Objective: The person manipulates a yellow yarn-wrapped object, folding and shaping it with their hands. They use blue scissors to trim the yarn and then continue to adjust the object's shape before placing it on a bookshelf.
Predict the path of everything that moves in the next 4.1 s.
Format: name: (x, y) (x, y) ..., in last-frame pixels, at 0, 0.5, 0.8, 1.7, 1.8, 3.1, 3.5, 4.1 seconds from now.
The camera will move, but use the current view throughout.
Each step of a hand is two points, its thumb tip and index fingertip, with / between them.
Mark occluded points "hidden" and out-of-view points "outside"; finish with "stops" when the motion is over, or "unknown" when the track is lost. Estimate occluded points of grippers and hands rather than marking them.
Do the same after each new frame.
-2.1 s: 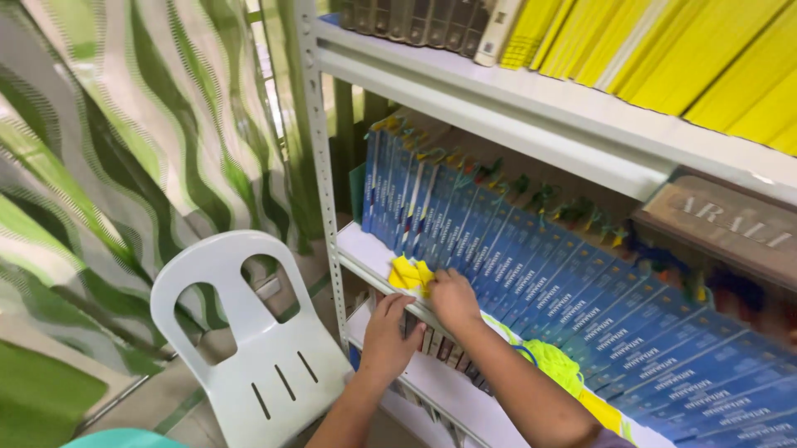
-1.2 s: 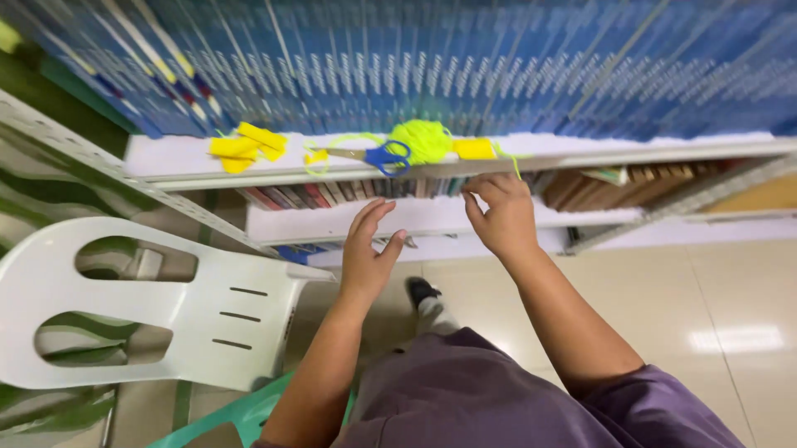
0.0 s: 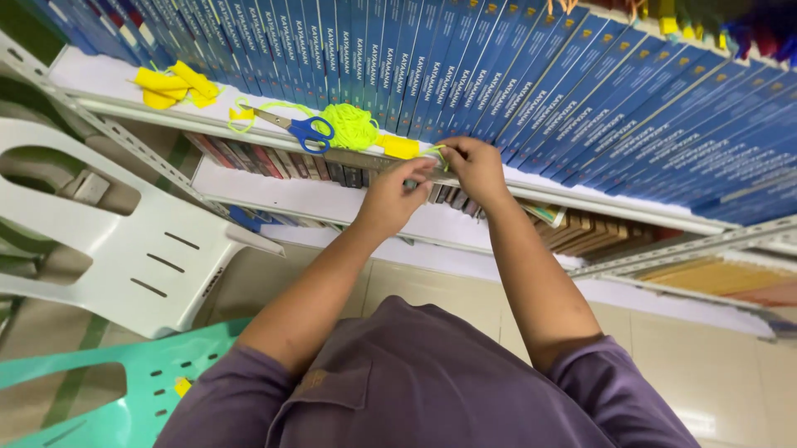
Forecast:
blue-handled scissors: (294, 126) (294, 126) (294, 126) (294, 126) (294, 126) (287, 124) (298, 124) (270, 137)
folded yellow tag: (398, 147) (408, 155) (401, 149) (395, 136) (398, 145) (248, 154) (267, 137) (242, 124)
left hand: (430, 186)/(433, 161) (406, 167)/(408, 161) (404, 164)/(404, 155) (386, 140)/(382, 128) (389, 149)/(383, 129) (251, 146)/(255, 145) (276, 128)/(280, 129) (246, 118)/(260, 109)
right hand: (444, 151)/(441, 146) (448, 153)/(446, 151) (448, 152)/(443, 151) (442, 157)/(442, 140) (441, 158)/(444, 140) (326, 134)/(323, 122) (339, 160)/(343, 127) (316, 196)/(315, 139)

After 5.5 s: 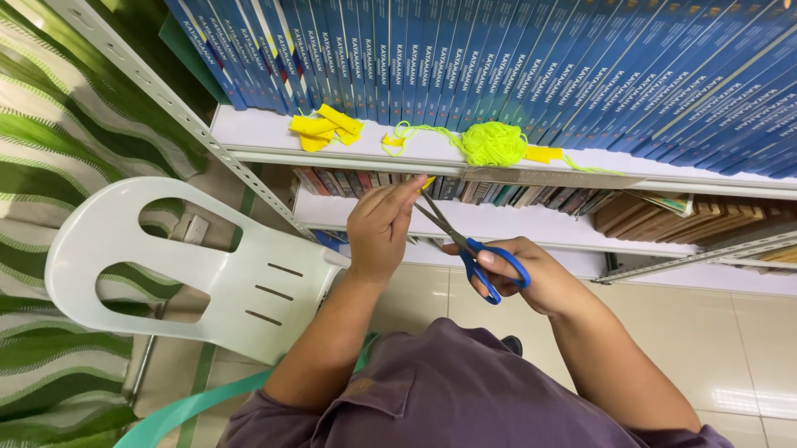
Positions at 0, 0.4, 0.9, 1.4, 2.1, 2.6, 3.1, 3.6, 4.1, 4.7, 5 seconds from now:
blue-handled scissors: (463, 244) (465, 243) (459, 246) (457, 230) (465, 232) (467, 236) (520, 225) (554, 252) (596, 254) (637, 251) (627, 252)
folded yellow tag: (427, 183) (429, 189) (417, 181) (425, 179) (441, 184) (427, 178) (453, 176) (497, 205) (545, 229) (591, 231) (579, 233)
left hand: (416, 196)/(421, 176) (412, 194)/(410, 162) (416, 197)/(402, 164) (424, 195)/(420, 180) (425, 197)/(423, 183) (422, 191)/(414, 178) (430, 192)/(438, 177) (491, 213)/(474, 178) (538, 234)/(538, 217) (584, 233)/(582, 223) (573, 231)/(574, 224)
right hand: (479, 256)/(452, 252) (503, 246)/(450, 261) (478, 265)/(444, 260) (455, 274)/(471, 218) (462, 273)/(479, 225) (507, 241)/(457, 259) (517, 270)/(504, 235) (559, 289)/(563, 241) (612, 284)/(612, 241) (647, 284)/(657, 239) (647, 283)/(648, 239)

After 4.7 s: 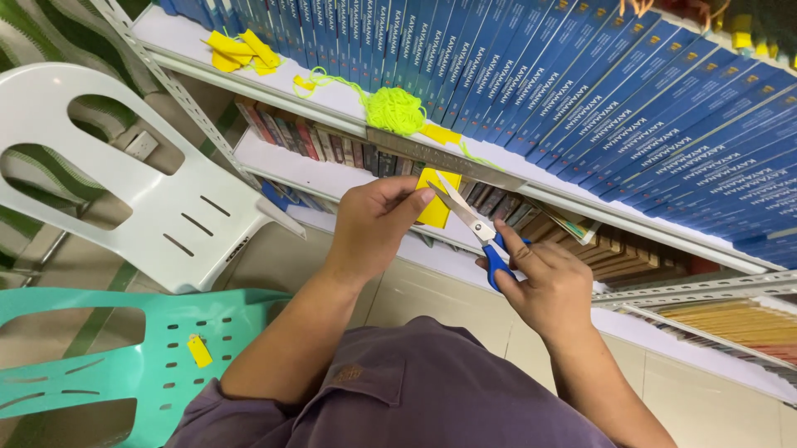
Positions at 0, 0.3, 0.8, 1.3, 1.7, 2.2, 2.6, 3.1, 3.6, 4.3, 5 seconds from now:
blue-handled scissors: (483, 230) (474, 230) (464, 222) (427, 191) (344, 118) (338, 112) (347, 101) stops
folded yellow tag: (437, 197) (427, 196) (413, 189) (362, 188) (343, 162) (357, 142) (360, 137) (356, 140) (377, 173) (450, 183) (453, 185)
short neon yarn strand: (473, 157) (473, 157) (473, 157) (473, 157) (473, 157) (473, 157) (473, 157) (473, 157) (476, 159) (481, 161) (506, 150)
left hand: (427, 194)/(434, 189) (419, 191)/(428, 188) (402, 186)/(407, 180) (361, 189)/(362, 179) (336, 161)/(342, 155) (353, 138)/(358, 134) (356, 128)/(363, 128) (354, 134)/(360, 135) (377, 169)/(380, 170) (449, 179)/(466, 182) (458, 180)/(463, 163)
right hand: (486, 262)/(498, 220) (487, 262)/(490, 218) (488, 257)/(483, 214) (453, 224)/(456, 172) (366, 143)/(371, 129) (365, 124)/(367, 120) (370, 123)/(372, 119) (423, 116)/(422, 112) (479, 159)/(481, 155) (500, 159)/(500, 148) (503, 154)/(511, 151)

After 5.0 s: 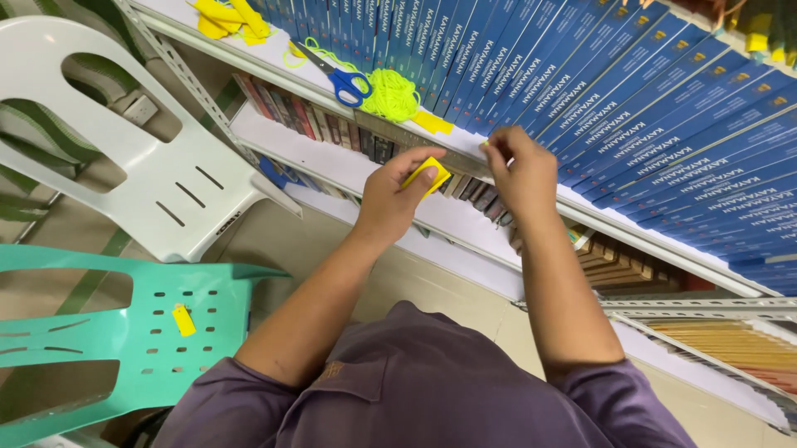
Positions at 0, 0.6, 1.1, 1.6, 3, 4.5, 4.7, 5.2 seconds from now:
folded yellow tag: (430, 175) (415, 181) (465, 159) (444, 135) (470, 171) (469, 200) (459, 189) (456, 207)
short neon yarn strand: (486, 144) (471, 146) (475, 146) (554, 145) (483, 161) (483, 177) (471, 179) (470, 190)
left hand: (434, 171)/(441, 155) (418, 177)/(426, 162) (471, 150)/(469, 140) (446, 129)/(443, 125) (478, 178)/(473, 164) (462, 186)/(462, 178) (450, 170)/(445, 180) (458, 179)/(465, 187)
right hand: (484, 148)/(492, 146) (471, 150)/(478, 144) (479, 151)/(483, 149) (558, 144)/(563, 140) (488, 164)/(486, 150) (497, 189)/(492, 179) (489, 192)/(479, 171) (473, 213)/(465, 206)

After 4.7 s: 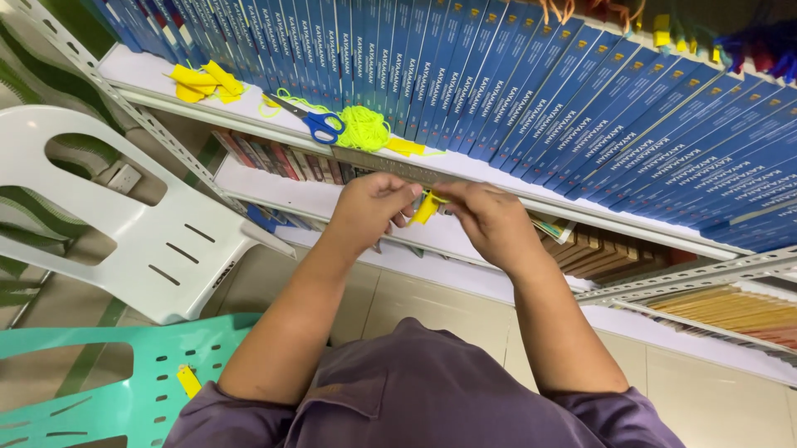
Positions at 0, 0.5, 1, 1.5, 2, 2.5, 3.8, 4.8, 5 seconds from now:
folded yellow tag: (427, 208) (428, 224) (443, 222) (446, 228) (441, 241) (430, 236) (436, 220) (436, 210) (441, 226)
short neon yarn strand: (433, 197) (435, 208) (435, 210) (436, 212) (437, 215) (433, 206) (439, 208) (441, 218) (441, 220)
left hand: (416, 191)/(415, 200) (425, 198)/(435, 204) (434, 211)/(436, 206) (436, 216)/(439, 205) (428, 219)/(429, 218) (428, 206)/(422, 207) (423, 210)/(418, 209) (432, 232)/(435, 226) (434, 233)/(438, 225)
right hand: (455, 206)/(441, 189) (445, 228)/(434, 222) (451, 220)/(452, 210) (446, 215)/(456, 201) (446, 221)/(448, 209) (436, 209)/(440, 202) (464, 206)/(462, 210) (441, 222)/(446, 219) (448, 232)/(449, 214)

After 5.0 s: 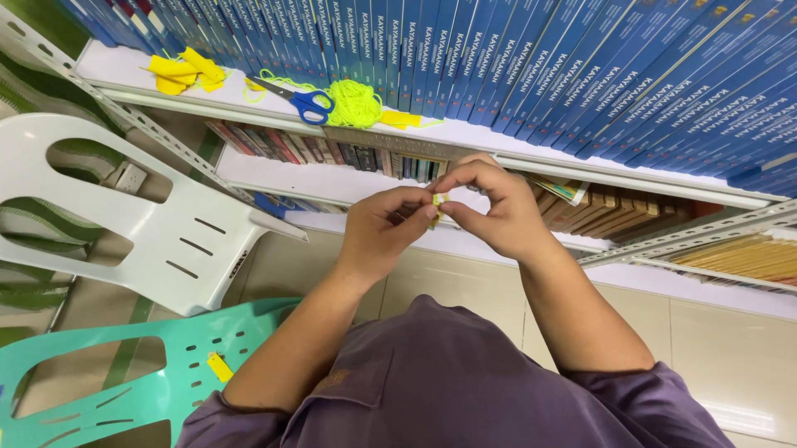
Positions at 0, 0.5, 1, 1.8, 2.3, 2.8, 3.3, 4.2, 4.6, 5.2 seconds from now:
folded yellow tag: (437, 204) (429, 212) (422, 219) (361, 209) (271, 134) (242, 158) (226, 170) (182, 59) (173, 54) (173, 54)
short neon yarn strand: (437, 198) hidden hidden (377, 182) (316, 155) (288, 161) (276, 164) hidden hidden hidden
left hand: (431, 212)/(435, 203) (426, 203)/(416, 205) (419, 199)/(418, 192) (372, 190)/(377, 184) (295, 166)/(299, 161) (256, 178)/(243, 134) (267, 181)/(264, 171) (211, 70)/(186, 44) (326, 161)/(322, 136) (407, 137)/(412, 111)
right hand: (444, 210)/(444, 191) (432, 210)/(426, 193) (432, 198)/(431, 190) (387, 194)/(383, 177) (335, 157)/(333, 146) (310, 162)/(305, 157) (271, 169)/(272, 164) (317, 182)/(316, 176) (338, 186)/(339, 179) (424, 167)/(428, 153)

